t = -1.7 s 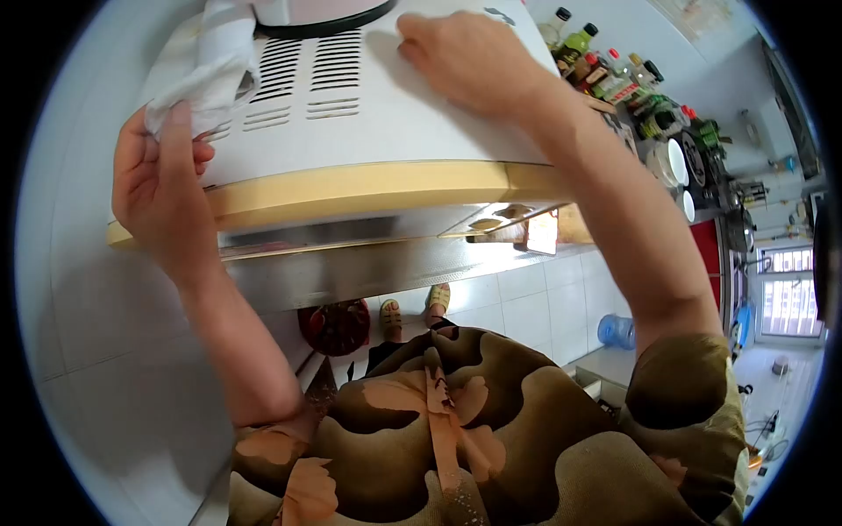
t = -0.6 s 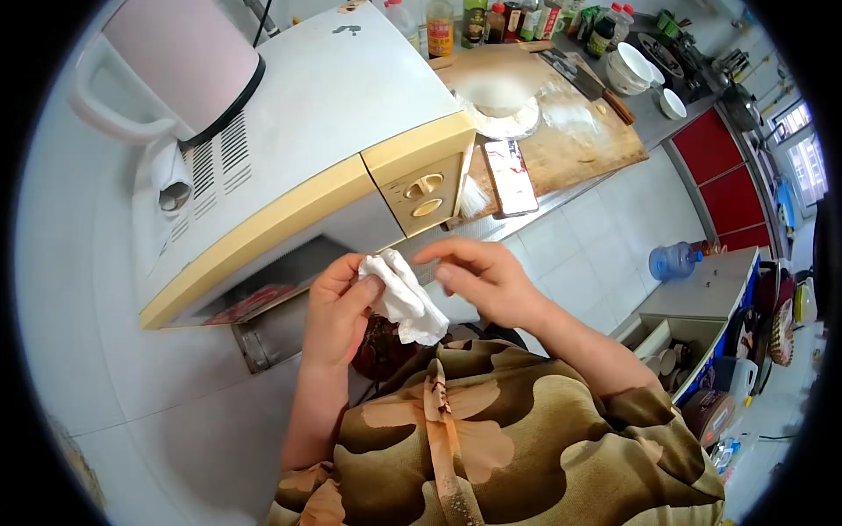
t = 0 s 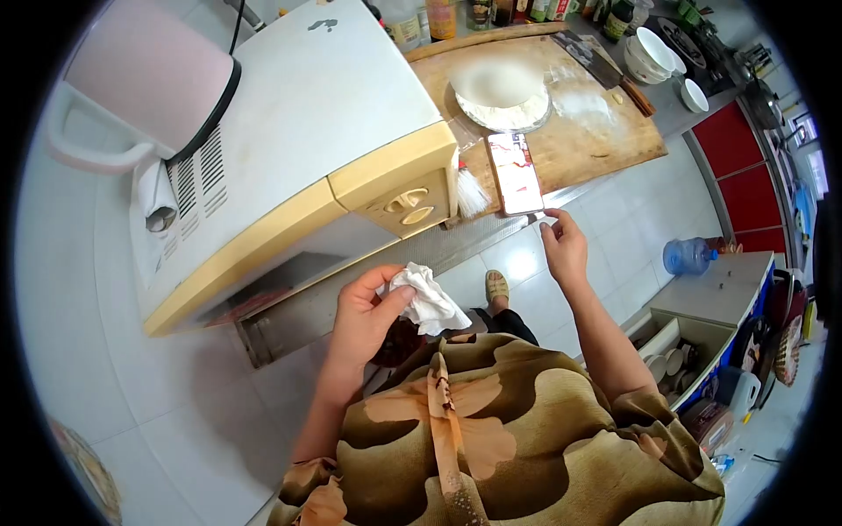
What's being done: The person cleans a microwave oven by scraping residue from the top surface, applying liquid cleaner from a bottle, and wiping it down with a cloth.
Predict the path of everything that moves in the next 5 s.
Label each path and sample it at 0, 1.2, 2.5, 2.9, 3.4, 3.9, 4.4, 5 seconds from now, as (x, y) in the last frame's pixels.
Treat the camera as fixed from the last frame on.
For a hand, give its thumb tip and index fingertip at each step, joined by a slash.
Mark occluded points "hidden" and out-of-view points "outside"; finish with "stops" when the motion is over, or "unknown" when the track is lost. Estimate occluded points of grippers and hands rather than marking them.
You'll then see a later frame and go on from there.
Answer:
crumpled white tissue: (426, 299) (504, 270) (519, 205) (519, 203) (518, 216) (511, 223) stops
left hand: (411, 289)/(413, 275) (484, 250)/(490, 241) (495, 181)/(506, 171) (494, 180)/(503, 169) (492, 199)/(501, 188) (484, 206)/(493, 197) stops
right hand: (544, 226)/(547, 215) (553, 193)/(544, 177) (552, 190)/(536, 169) (555, 191)/(538, 168) (566, 208)/(546, 190) (564, 211)/(546, 193) (568, 207)/(551, 186) (564, 194)/(550, 175)

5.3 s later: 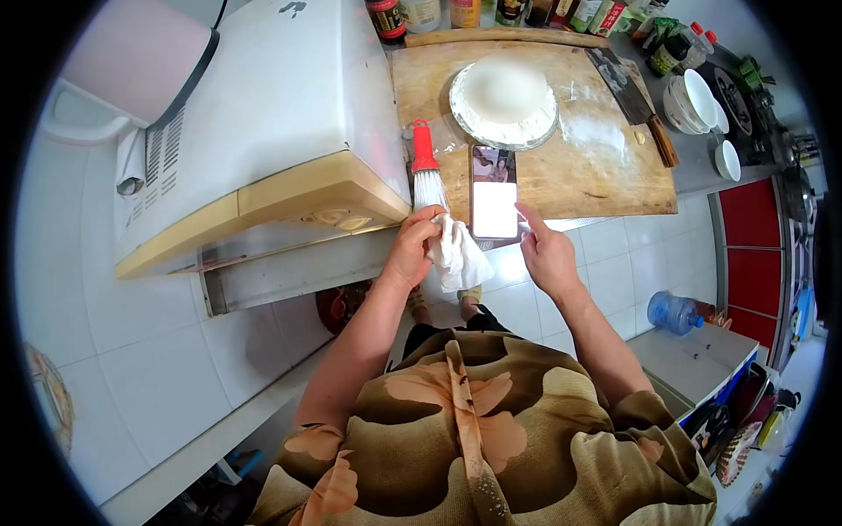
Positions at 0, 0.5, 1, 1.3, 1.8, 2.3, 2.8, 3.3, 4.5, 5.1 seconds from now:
left hand: (438, 227)/(449, 224) (433, 231)/(445, 226) (433, 235)/(445, 232) (435, 238)/(447, 232) (439, 245)/(454, 234) (444, 240)/(456, 234) (447, 243)/(460, 237) (460, 241)/(473, 237) stops
right hand: (528, 237)/(519, 208) (529, 234)/(522, 204) (528, 225)/(520, 197) (517, 236)/(504, 208) (532, 221)/(523, 194) (536, 216)/(528, 187) (532, 200)/(524, 175) (538, 211)/(530, 185) (534, 201)/(524, 177) (527, 188)/(515, 163)

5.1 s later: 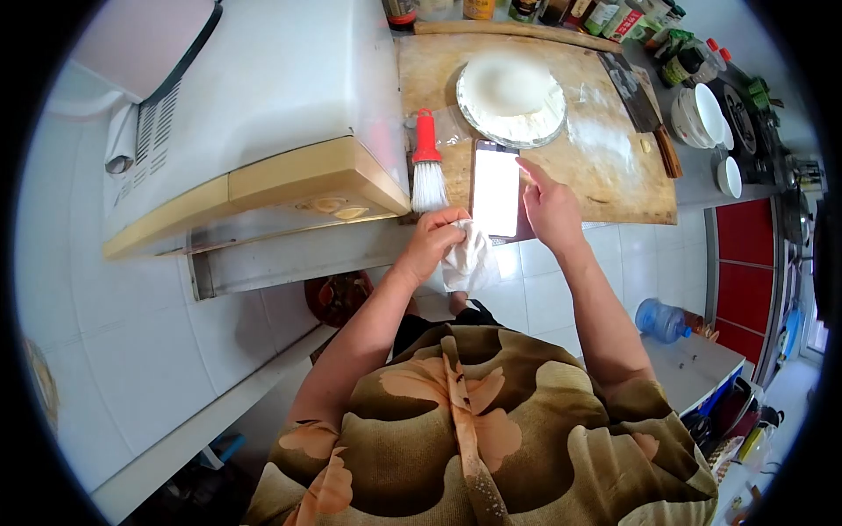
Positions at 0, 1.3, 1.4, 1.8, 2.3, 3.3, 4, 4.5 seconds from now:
crumpled white tissue: (466, 255) (467, 258) (466, 261) (469, 259) (471, 250) (483, 245) stops
left hand: (462, 235)/(471, 234) (458, 237)/(472, 235) (456, 239)/(470, 237) (459, 236)/(474, 236) (467, 230)/(479, 231) (474, 227)/(486, 223) (475, 224)/(486, 219) (481, 219)/(491, 219)
right hand: (531, 188)/(520, 162) (537, 223)/(531, 201) (536, 225)/(530, 203) (532, 232)/(527, 208) (530, 230)/(526, 206) (527, 231)/(523, 198) (526, 218)/(520, 188) (528, 216)/(520, 188)

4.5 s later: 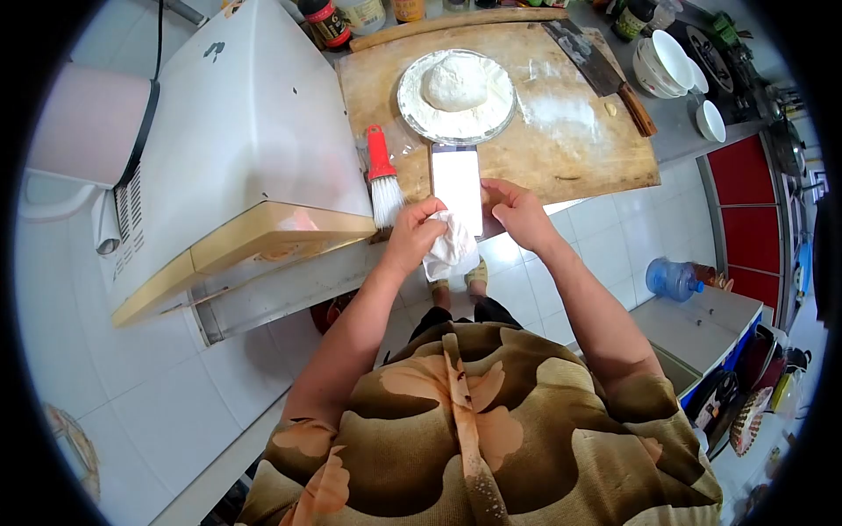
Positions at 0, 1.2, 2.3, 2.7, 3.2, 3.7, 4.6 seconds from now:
crumpled white tissue: (447, 246) (441, 245) (468, 146) (506, 151) (482, 176) (457, 222) (482, 205)
white tissue sheet: hidden hidden hidden hidden hidden (660, 127) (634, 113)
smartphone: (457, 189) (472, 197) stops
left hand: (441, 225)/(452, 223) (433, 228)/(443, 222) (436, 141)/(437, 132) (463, 145)/(464, 124) (443, 178)/(444, 171) (438, 211)/(447, 199) (462, 199)/(464, 189)
right hand: (493, 210)/(481, 183) (567, 212)/(563, 195) (585, 54)/(542, 47) (537, 122)/(504, 109) (521, 121)/(484, 127) (673, 122)/(670, 115) (641, 96)/(657, 95)

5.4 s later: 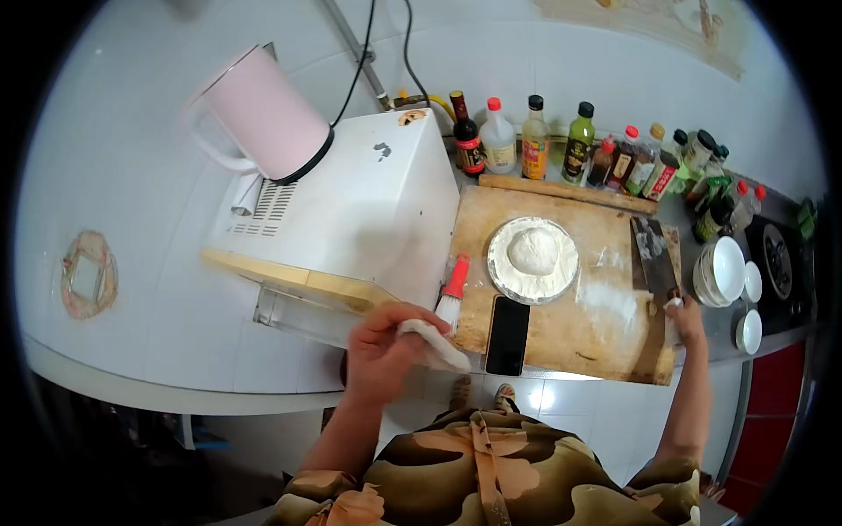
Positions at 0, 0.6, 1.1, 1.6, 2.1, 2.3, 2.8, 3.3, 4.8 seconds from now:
crumpled white tissue: (433, 341) (271, 257) (273, 241) (272, 242) (271, 243) (271, 241) (272, 245) (271, 244) (279, 243)
white tissue sheet: (674, 302) (589, 242) (526, 218) (485, 235) (510, 213) (500, 195) (518, 200) (514, 218) (493, 204)
cleaver with wooden handle: (654, 258) (496, 163) (446, 169) (396, 184) (411, 176) (406, 164) (420, 166) stops
left hand: (415, 336)/(422, 322) (253, 251)/(257, 243) (262, 235)/(260, 225) (264, 237)/(265, 228) (263, 236)/(265, 228) (263, 236)/(266, 228) (266, 237)/(267, 231) (266, 240)/(267, 232) (274, 239)/(275, 231)
right hand: (671, 308)/(674, 301) (574, 248)/(584, 201) (513, 228)/(521, 181) (454, 210)/(449, 166) (470, 192)/(462, 151) (462, 183)/(457, 147) (474, 173)/(468, 139) (485, 190)/(473, 142) (494, 212)/(472, 160)

